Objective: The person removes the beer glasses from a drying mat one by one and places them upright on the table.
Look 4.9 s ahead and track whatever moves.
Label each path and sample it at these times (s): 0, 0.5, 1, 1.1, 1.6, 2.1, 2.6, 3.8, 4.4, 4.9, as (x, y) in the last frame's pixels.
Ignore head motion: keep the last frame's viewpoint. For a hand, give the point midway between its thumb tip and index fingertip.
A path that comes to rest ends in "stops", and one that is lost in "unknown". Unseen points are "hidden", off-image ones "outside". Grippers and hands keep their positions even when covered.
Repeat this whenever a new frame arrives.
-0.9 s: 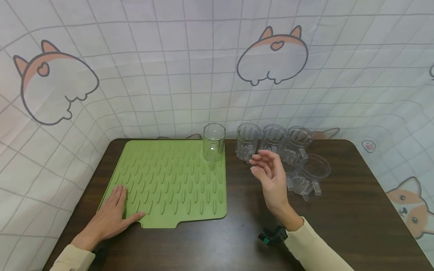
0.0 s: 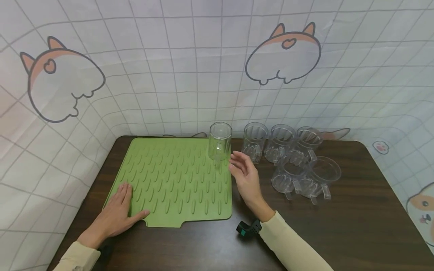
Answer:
right hand: (230, 158) (224, 156) (220, 155) (220, 155) (217, 156) (216, 153) (216, 154) (221, 153) (224, 151) (222, 156)

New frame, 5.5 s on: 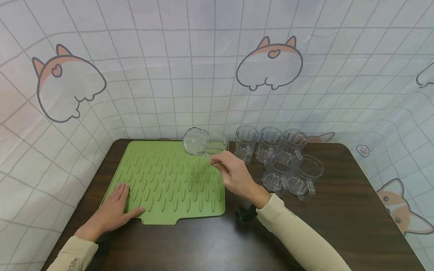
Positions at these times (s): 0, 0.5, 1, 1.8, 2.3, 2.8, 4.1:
clear beer mug: (206, 143) (207, 147) (213, 150) (219, 158) (222, 164) (220, 169) (215, 169)
left hand: (139, 194) (143, 189) (152, 183) (178, 174) (192, 171) (200, 173) (200, 173)
right hand: (212, 162) (212, 166) (218, 170) (223, 180) (225, 185) (223, 191) (228, 181)

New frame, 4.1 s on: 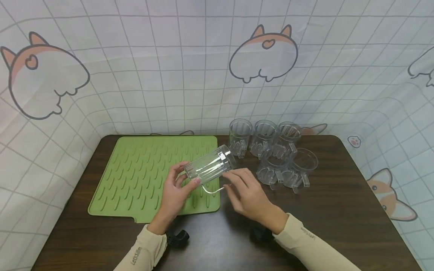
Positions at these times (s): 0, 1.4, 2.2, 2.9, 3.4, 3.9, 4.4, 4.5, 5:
clear beer mug: (210, 166) (208, 163) (206, 160) (207, 158) (210, 154) (223, 148) (230, 147) (232, 148) (238, 152)
left hand: (194, 170) (190, 169) (190, 166) (190, 164) (184, 160) (173, 162) (158, 171) (154, 173) (139, 182)
right hand: (223, 177) (232, 169) (228, 170) (230, 169) (234, 165) (243, 160) (245, 160) (246, 160) (247, 166)

